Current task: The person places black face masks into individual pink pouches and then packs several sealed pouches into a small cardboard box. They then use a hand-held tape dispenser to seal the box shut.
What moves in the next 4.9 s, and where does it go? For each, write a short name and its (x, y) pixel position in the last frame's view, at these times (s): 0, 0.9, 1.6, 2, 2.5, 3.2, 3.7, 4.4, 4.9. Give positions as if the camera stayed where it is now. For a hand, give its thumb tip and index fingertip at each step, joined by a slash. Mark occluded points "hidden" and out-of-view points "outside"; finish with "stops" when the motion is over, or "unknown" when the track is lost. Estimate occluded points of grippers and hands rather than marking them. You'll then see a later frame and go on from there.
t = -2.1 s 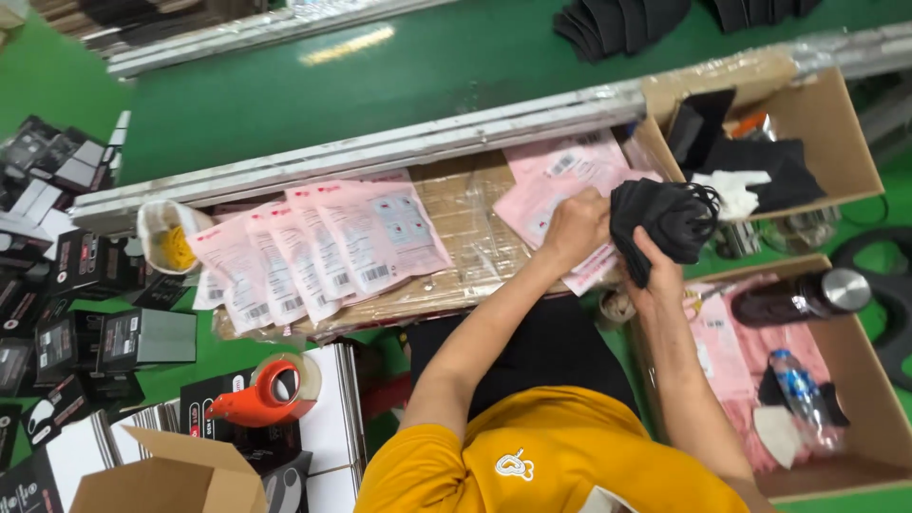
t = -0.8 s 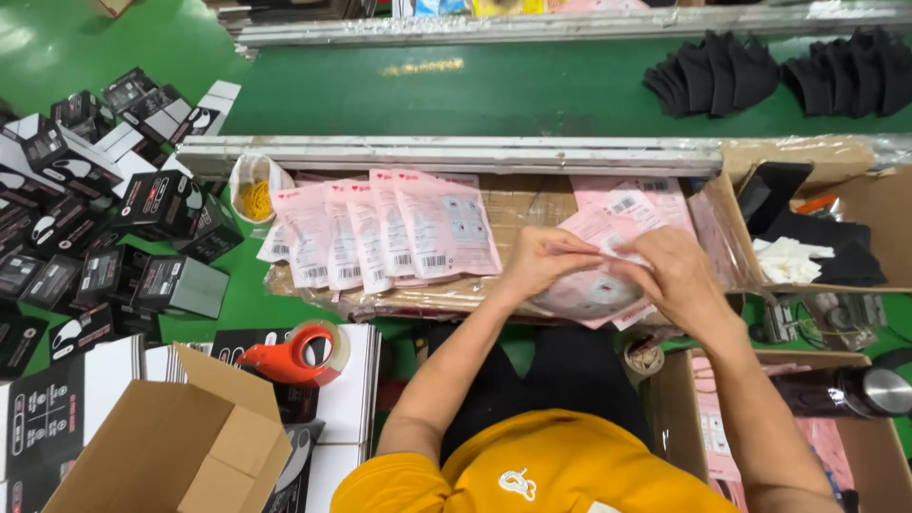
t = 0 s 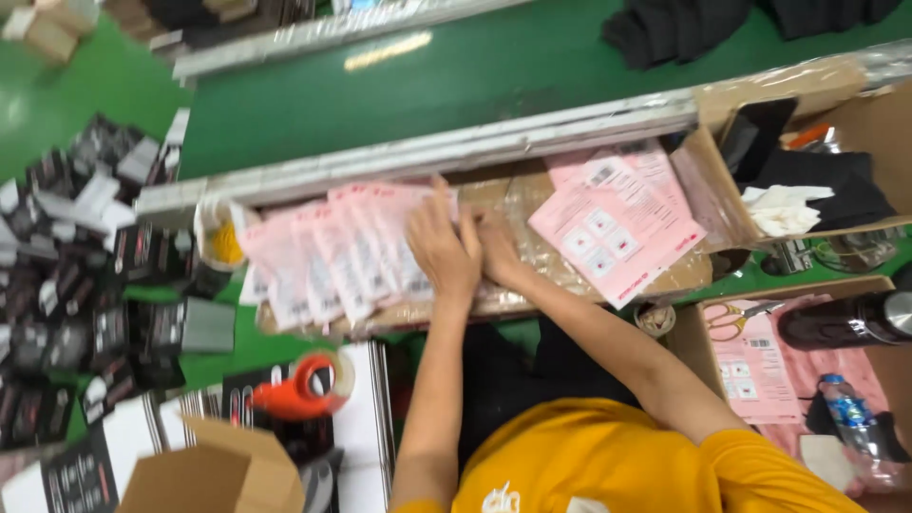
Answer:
stack of black face masks: (674, 29) (572, 178) (614, 263) (613, 252) (674, 221) (620, 253) (620, 236) (710, 246) (762, 253)
pink mask pouch: (425, 245) (449, 232) stops
pink mask pouch: (613, 235) (613, 235) (613, 235) (613, 235) (613, 235) (613, 235) (613, 235) (613, 235) (610, 213)
left hand: (463, 208)/(433, 178) (563, 214)/(474, 119) (613, 301)/(585, 212) (599, 267)/(568, 208) (550, 240)/(540, 211) (607, 272)/(607, 253) (616, 262)/(598, 230) (690, 258)/(680, 223) (654, 247)/(655, 244)
right hand: (461, 224)/(461, 226) (600, 184)/(572, 161) (612, 273)/(625, 234) (629, 270)/(633, 244) (684, 224)/(686, 205) (653, 258)/(659, 234) (652, 270)/(694, 195) (698, 267)/(737, 247) (730, 280)/(753, 242)

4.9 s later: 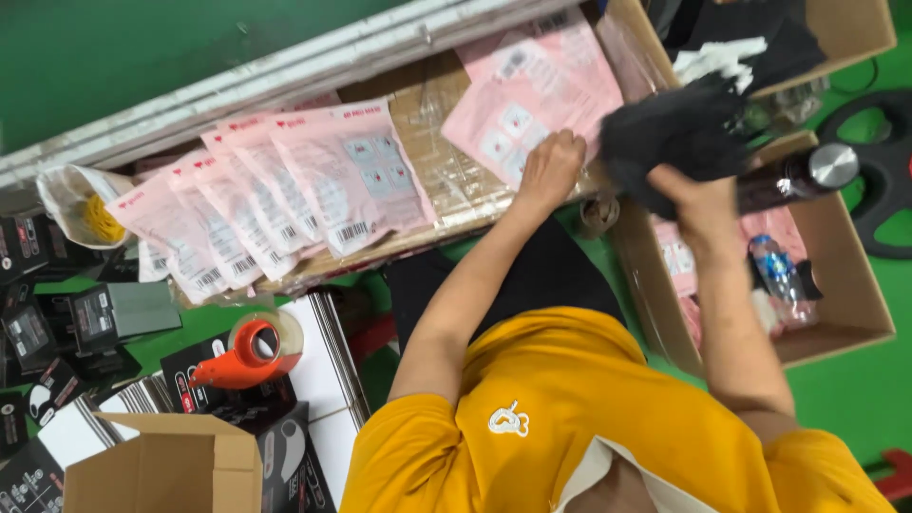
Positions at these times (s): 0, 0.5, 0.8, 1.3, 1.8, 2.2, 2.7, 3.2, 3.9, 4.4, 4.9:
stack of black face masks: (675, 140) (549, 93) hidden hidden hidden hidden hidden hidden hidden hidden hidden
pink mask pouch: (510, 131) (509, 194) (503, 161) (490, 165) (495, 170) (480, 158) (366, 174) (366, 173) (388, 154) stops
pink mask pouch: hidden hidden hidden (489, 241) (489, 241) (489, 241) (486, 167) (536, 134) (547, 117) (557, 107) (542, 80)
left hand: (574, 151)/(575, 148) (551, 117)/(503, 35) (558, 116)/(530, 48) (532, 139)/(525, 114) (525, 108)/(519, 104) (474, 95)/(483, 107) (281, 147)/(316, 165) (302, 168)/(220, 184) (533, 81)/(522, 57) (544, 90)/(536, 69) (544, 105)/(540, 86)
right hand: (649, 174)/(667, 127) (557, 108)/(572, 63) (576, 124)/(574, 114) (552, 144)/(536, 126) (538, 108)/(564, 106) (513, 105)/(536, 94) (499, 152)/(505, 86) (579, 137)/(580, 112) (571, 128)/(589, 97) (562, 129)/(585, 97) (568, 114)/(590, 72)

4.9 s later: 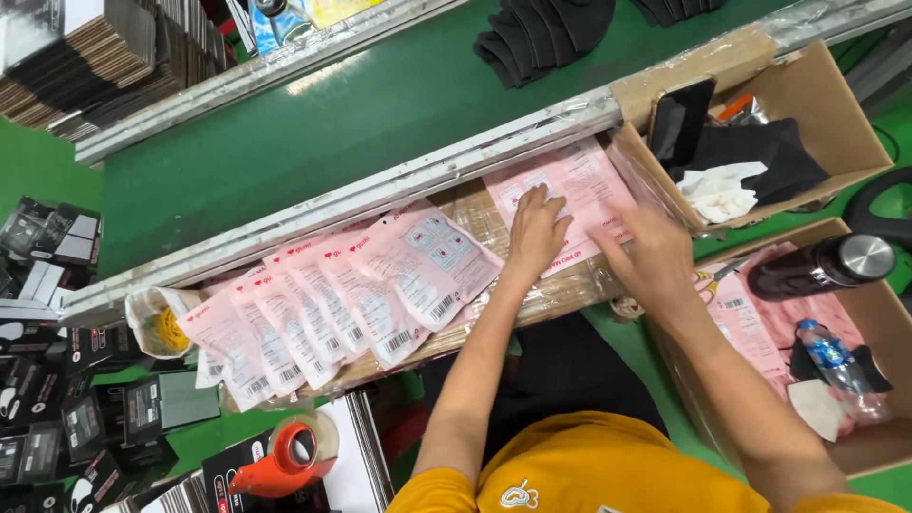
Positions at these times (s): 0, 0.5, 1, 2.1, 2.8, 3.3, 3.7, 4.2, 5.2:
stack of black face masks: (544, 36) (539, 20) (574, 264) (688, 271) (622, 201) (617, 232) (602, 266) hidden hidden
pink mask pouch: (564, 200) (546, 205) (546, 205) (560, 210) (537, 196) (555, 211) (581, 287) (587, 318) (564, 319)
left hand: (568, 219)/(563, 202) (527, 260)/(526, 246) (563, 285)/(542, 220) (602, 242)/(607, 232) (583, 208)/(587, 202) (589, 226)/(580, 171) (607, 315)/(605, 222) (577, 297)/(573, 281) (555, 298)/(554, 282)
right hand: (591, 234)/(608, 198) (483, 58)/(493, 8) (596, 269)/(576, 200) (664, 295)/(678, 284) (613, 218)/(619, 207) (647, 254)/(623, 208) (612, 291)/(607, 248) (613, 326)/(601, 250) (573, 288)/(573, 279)

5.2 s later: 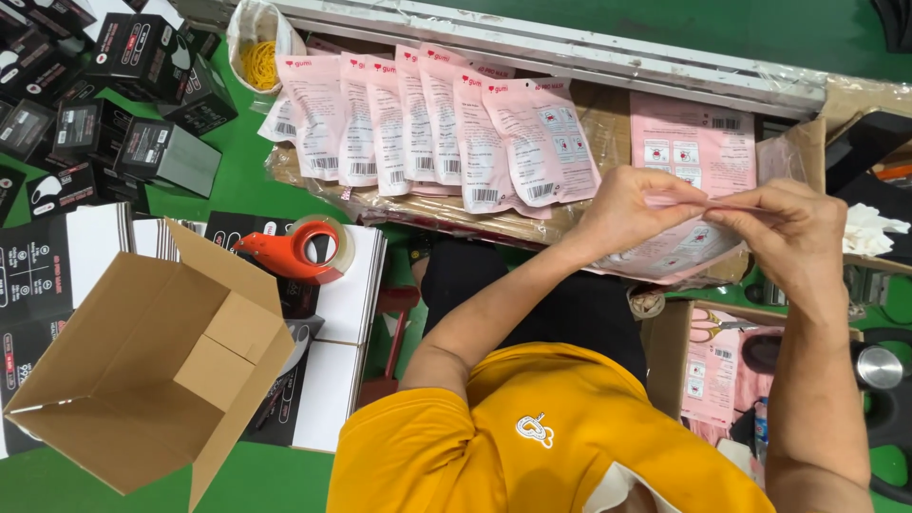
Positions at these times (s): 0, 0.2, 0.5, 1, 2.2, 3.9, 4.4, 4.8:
pink mask pouch: (542, 141) (542, 141) (542, 141) (542, 141) (472, 118) hidden hidden hidden
pink mask pouch: (673, 239) (680, 244) (688, 246) (685, 243) (530, 115) (197, 283) (208, 354) (198, 368)
left hand: (697, 209)/(703, 195) (698, 211)/(702, 199) (698, 214)/(705, 199) (699, 200)/(700, 187) (512, 136)/(454, 108) (219, 286)/(197, 237) (204, 368)/(198, 347) (187, 309)/(164, 312)
right hand: (715, 211)/(722, 203) (711, 213)/(720, 199) (717, 215)/(720, 198) (715, 201)/(731, 198) (531, 129)/(553, 105) unknown

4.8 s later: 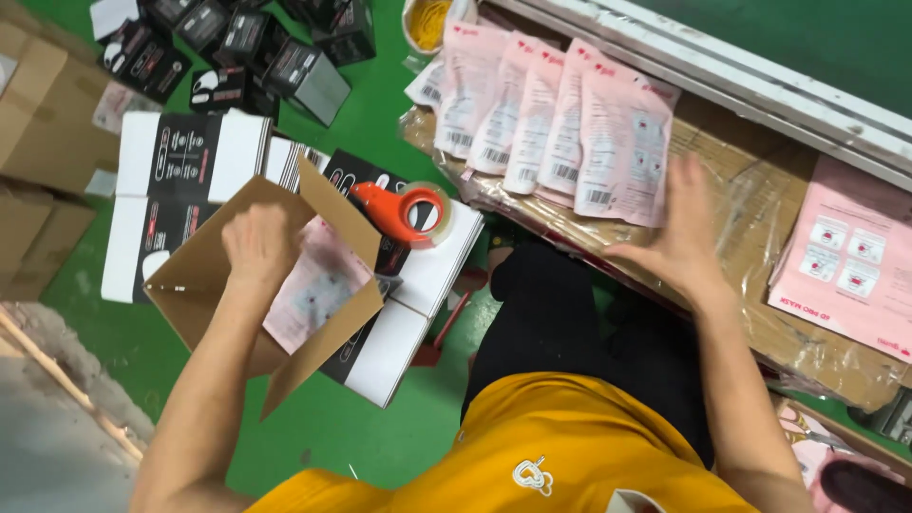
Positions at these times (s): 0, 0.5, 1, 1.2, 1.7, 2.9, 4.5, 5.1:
stack of black face masks: hidden hidden hidden hidden hidden hidden outside (804, 211)
pink mask pouch: (314, 288) (295, 303) (295, 303) (295, 303) hidden hidden hidden hidden
bunch of filled pink pouches: (617, 138) (619, 110) (446, 172) (265, 231) (312, 270) (300, 267) hidden hidden
bunch of filled pink pouches: (494, 100) (494, 100) (494, 100) (494, 100) (494, 100) (515, 144) hidden (304, 275)
left hand: (313, 228)/(294, 224) (651, 99)/(620, 97) (409, 168)/(404, 144) (243, 232)/(250, 210) (299, 224)/(290, 216) (481, 226)/(389, 178) (713, 218)/(708, 169) (767, 226)/(806, 131)
right hand: (603, 253)/(668, 155) (611, 178)/(643, 124) (720, 251)/(754, 214) (707, 258)/(728, 230) (634, 251)/(669, 198) (536, 197)/(526, 110) outside (871, 283)/outside

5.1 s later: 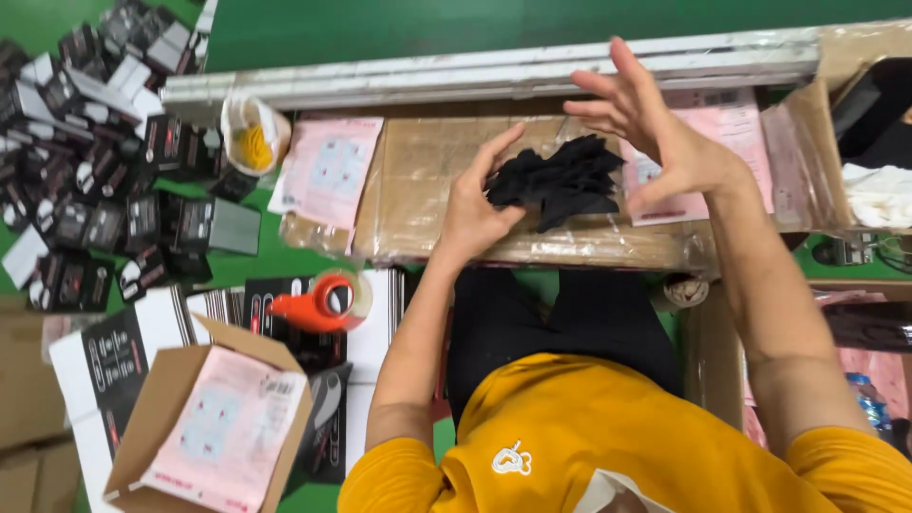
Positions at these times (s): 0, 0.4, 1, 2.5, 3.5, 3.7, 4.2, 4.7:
stack of black face masks: (559, 181) (542, 175) (546, 187) (780, 203) hidden hidden hidden hidden
pink mask pouch: (705, 154) (705, 154) (705, 154) (653, 160) (618, 203) (609, 217) (578, 219) (493, 211)
left hand: (544, 205)/(521, 125) (543, 207)/(500, 131) (554, 221)/(524, 134) (710, 207)/(713, 195) (619, 212)/(619, 162) (611, 213)/(602, 180) (565, 217)/(558, 205) (426, 174)/(449, 180)
right hand: (608, 224)/(600, 61) (557, 217)/(574, 112) (541, 213)/(551, 144) (758, 223)/(755, 205) (676, 197)/(664, 177) (651, 205)/(640, 191) (590, 206)/(598, 204) (491, 207)/(497, 176)

